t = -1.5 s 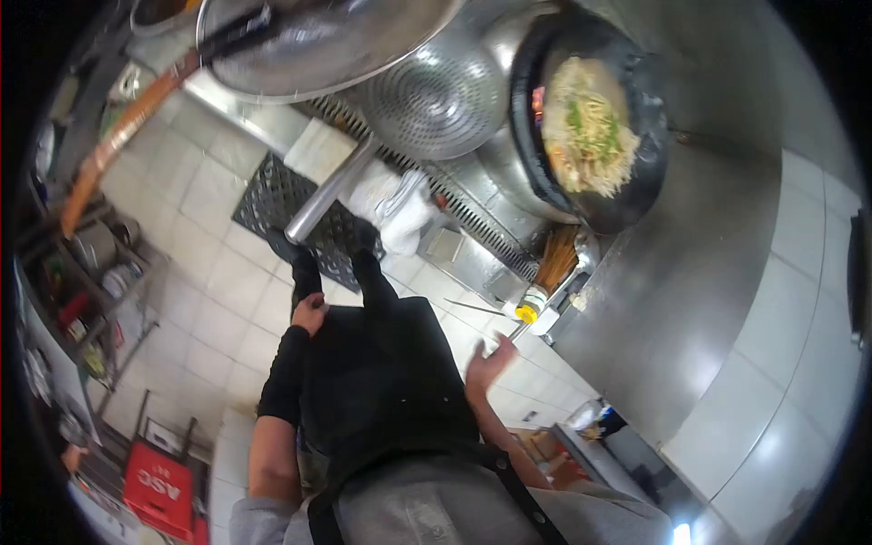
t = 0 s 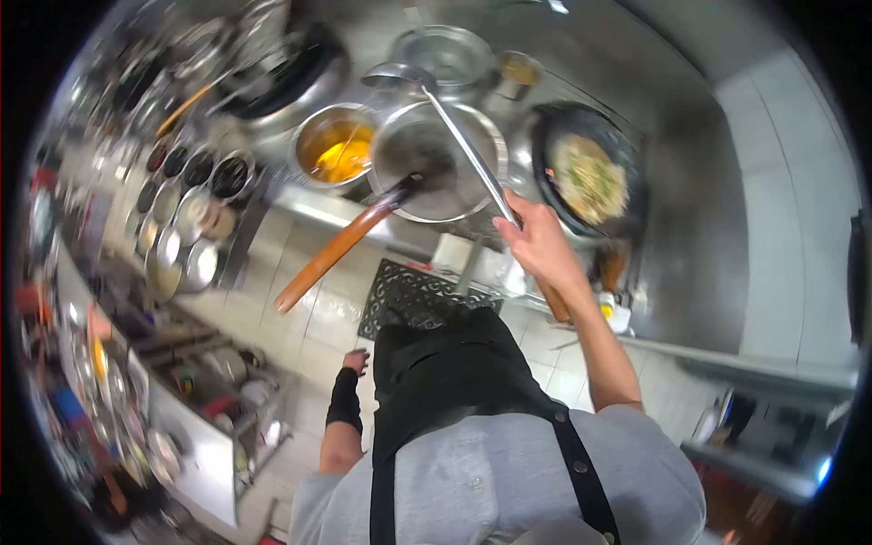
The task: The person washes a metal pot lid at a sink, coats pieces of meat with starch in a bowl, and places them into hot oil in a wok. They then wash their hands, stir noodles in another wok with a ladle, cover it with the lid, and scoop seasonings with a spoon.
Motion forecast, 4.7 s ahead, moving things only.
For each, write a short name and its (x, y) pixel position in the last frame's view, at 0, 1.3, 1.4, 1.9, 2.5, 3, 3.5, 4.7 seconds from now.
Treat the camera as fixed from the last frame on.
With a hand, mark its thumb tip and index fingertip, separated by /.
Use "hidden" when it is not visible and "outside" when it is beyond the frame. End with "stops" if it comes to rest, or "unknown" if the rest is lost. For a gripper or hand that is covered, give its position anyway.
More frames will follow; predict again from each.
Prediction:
long metal ladle with wooden grip: (477, 163) (556, 308) hidden hidden hidden hidden hidden hidden
left hand: (368, 353)/(368, 349) (451, 411)/(447, 410) (457, 443)/(450, 440) (481, 513)/(483, 510) (521, 517)/(522, 509) (589, 447)/(587, 448) (655, 520)/(652, 518) outside
right hand: (500, 218)/(502, 185) (610, 326)/(613, 330) (585, 332)/(591, 334) (450, 447)/(452, 440) outside outside outside outside

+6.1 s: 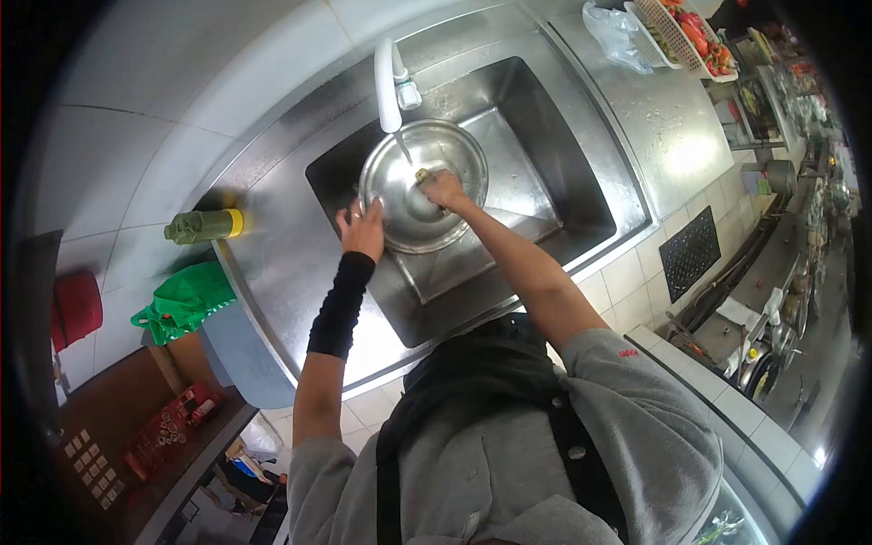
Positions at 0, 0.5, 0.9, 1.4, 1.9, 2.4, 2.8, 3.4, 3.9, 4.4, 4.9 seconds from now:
round metal pot lid: (422, 185) (414, 193) (416, 211) (426, 213) (415, 220) (427, 231) (458, 213) (523, 201) (783, 207) (837, 289) (794, 384)
left hand: (372, 226)/(376, 204) (426, 288)/(427, 265) (412, 191)/(412, 158) (390, 224)/(390, 197) (380, 191)/(384, 175) (403, 191)/(417, 177) (400, 97)/(401, 101) (406, 93)/(404, 92) (554, 230)/(547, 226) (694, 177)/(691, 183) (789, 229)/(781, 227)
right hand: (419, 186)/(428, 182) (406, 194)/(414, 190) (415, 223)/(410, 215) (428, 236)/(423, 225) (427, 240)/(428, 239) (433, 255)/(436, 252) (459, 241)/(457, 238) (510, 245)/(523, 239) (762, 237)/(761, 226) (832, 282)/(830, 282) (801, 390)/(795, 394)

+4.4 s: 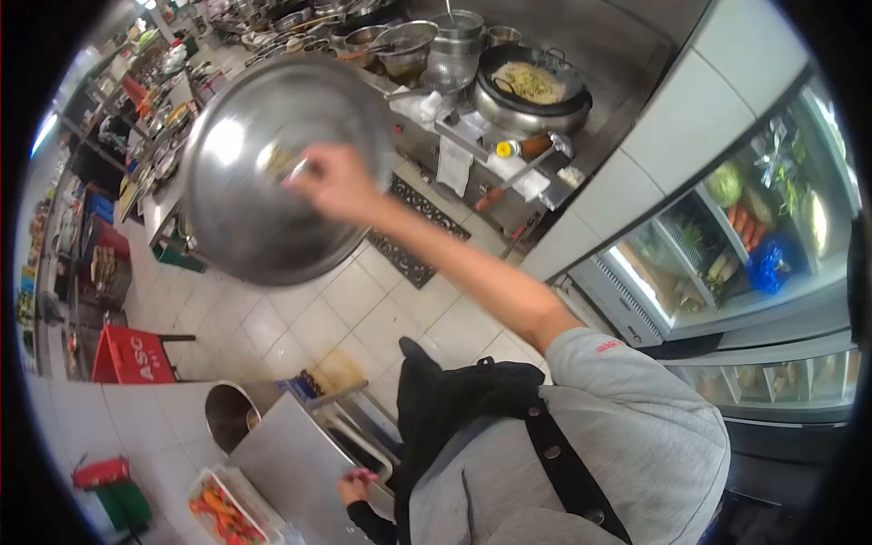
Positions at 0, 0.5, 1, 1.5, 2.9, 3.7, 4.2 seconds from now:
round metal pot lid: (286, 169) (523, 36) (524, 75) (531, 83) hidden hidden hidden
steel bowl of starch-coated meat: hidden hidden hidden (193, 76) (166, 166) (161, 90) (169, 69)
left hand: (353, 469)/(362, 472) (293, 217)/(302, 236) (339, 143)/(339, 150) (333, 83)/(332, 88) (168, 175)/(169, 184) (157, 98)/(150, 106) (166, 82)/(163, 86)
right hand: (289, 185)/(297, 178) (524, 13)/(535, 23) (520, 60)/(531, 63) (527, 64)/(542, 67) (234, 86)/(234, 88) (164, 78)/(164, 77) (173, 74)/(172, 74)

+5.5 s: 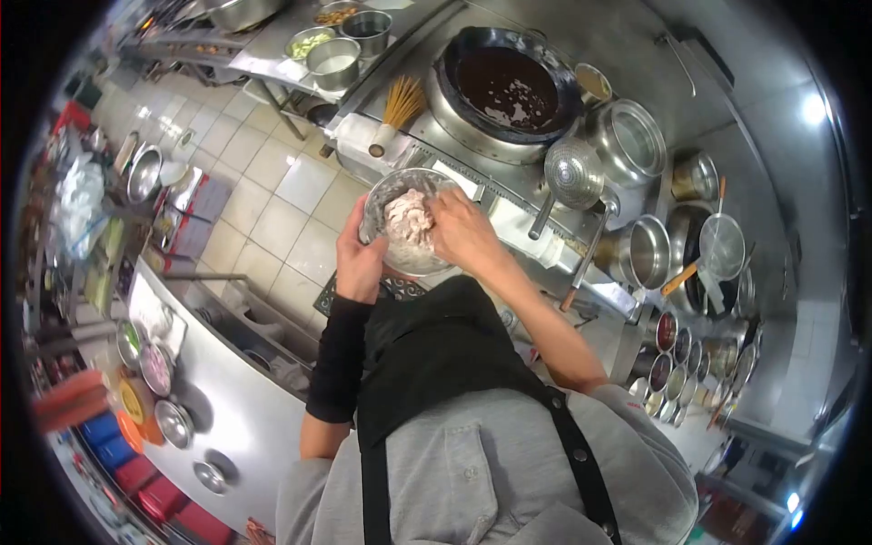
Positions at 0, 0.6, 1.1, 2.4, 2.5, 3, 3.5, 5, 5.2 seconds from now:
steel bowl of starch-coated meat: (416, 222) (526, 172) (494, 164) (481, 174) (484, 173) (479, 165) (452, 95) (492, 50) (492, 47)
starch-coated meat piece: hidden hidden hidden hidden hidden hidden (492, 136) (522, 110) (522, 110)
left hand: (384, 242)/(371, 194) (474, 196)/(471, 164) (404, 193)/(400, 198) (438, 246)/(434, 254) (396, 245)/(401, 252) (425, 185)/(414, 177) (424, 139)/(426, 115) (445, 97)/(469, 76) (450, 98)/(470, 77)
right hand: (441, 228)/(441, 208) (506, 194)/(513, 179) (467, 176)/(473, 170) (475, 183)/(481, 181) (477, 182)/(483, 180) (470, 169)/(472, 162) (486, 102)/(485, 97) (476, 87)/(478, 76) (474, 87)/(477, 75)

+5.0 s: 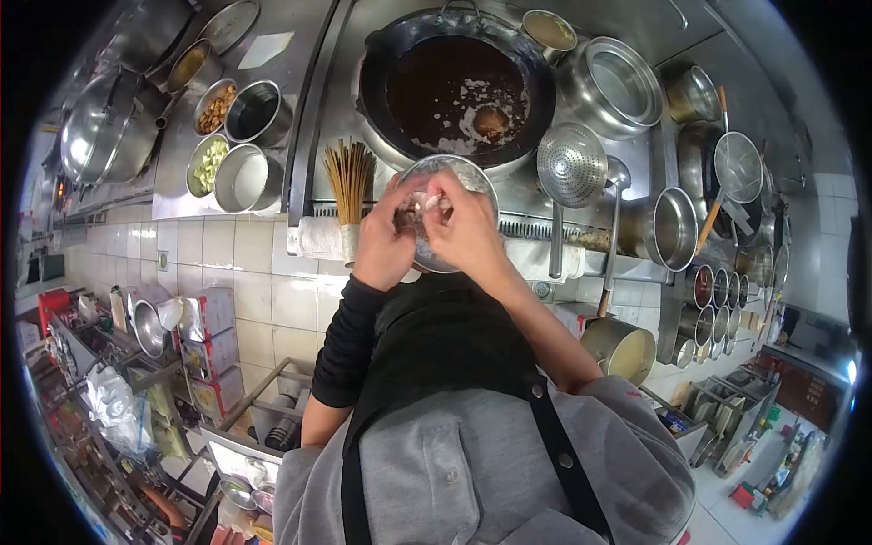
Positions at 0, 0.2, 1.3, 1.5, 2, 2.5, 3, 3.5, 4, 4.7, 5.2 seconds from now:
steel bowl of starch-coated meat: (444, 213) (449, 215) (389, 220) (411, 235) (413, 268) (451, 247) (425, 215) (416, 209) (421, 182) (441, 173) (431, 179)
starch-coated meat piece: (431, 199) (427, 207) (410, 103) stops
starch-coated meat piece: hidden hidden hidden hidden (418, 248) (470, 227) (528, 122) (497, 101) stops
starch-coated meat piece: hidden hidden hidden hidden hidden hidden hidden hidden (431, 137) (403, 154) (411, 163)
left hand: (401, 227)/(416, 177) (409, 229)/(418, 179) (359, 250)/(352, 199) (373, 262)/(371, 212) (379, 296)/(377, 238) (417, 273)/(419, 215) (393, 253)/(389, 193) (380, 233)/(381, 175) (390, 197)/(394, 168) (403, 184)/(399, 153) (399, 184)/(399, 172)
right hand: (438, 213)/(431, 192) (434, 211)/(428, 184) (397, 200)/(385, 178) (389, 245)/(384, 212) (423, 264)/(418, 235) (481, 237)/(471, 221) (535, 126)/(523, 114) (409, 199)/(388, 177) (422, 152)/(416, 140) (416, 163)/(405, 152) (435, 167)/(412, 161)

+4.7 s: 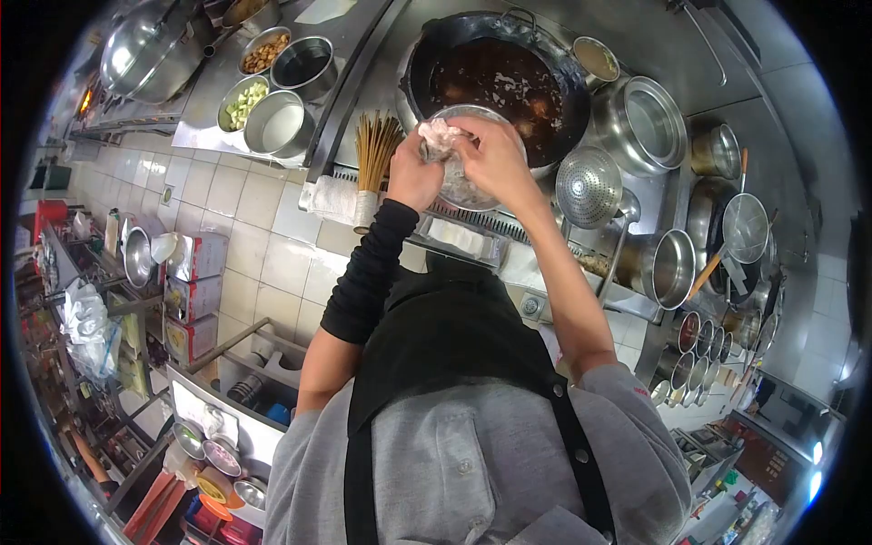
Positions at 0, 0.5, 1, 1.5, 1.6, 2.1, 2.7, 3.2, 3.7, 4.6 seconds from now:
steel bowl of starch-coated meat: (473, 157) (460, 163) (440, 173) (443, 175) (433, 178) (380, 187) (431, 162) (461, 161) (462, 160) (434, 166)
starch-coated meat piece: (437, 135) (443, 146) (420, 165) (453, 143) (469, 130) (446, 107) (453, 92) stops
starch-coated meat piece: hidden hidden hidden hidden hidden hidden (414, 157) (431, 147) (469, 128) (486, 129)
left hand: (436, 159)/(439, 130) (429, 160)/(432, 150) (412, 169)/(414, 165) (404, 184)/(417, 150) (392, 189)/(404, 156) (345, 211)/(346, 168) (388, 186)/(394, 133) (421, 165)/(432, 137) (425, 164)/(438, 142) (396, 171)/(394, 149)
right hand: (458, 138)/(449, 126) (474, 145)/(454, 135) (450, 160)/(441, 154) (460, 135)/(446, 121) (480, 111)/(468, 103) (441, 114)/(424, 95) (426, 165)/(423, 143) (432, 150)/(435, 141) (485, 129)/(473, 112) (493, 124)/(482, 115)

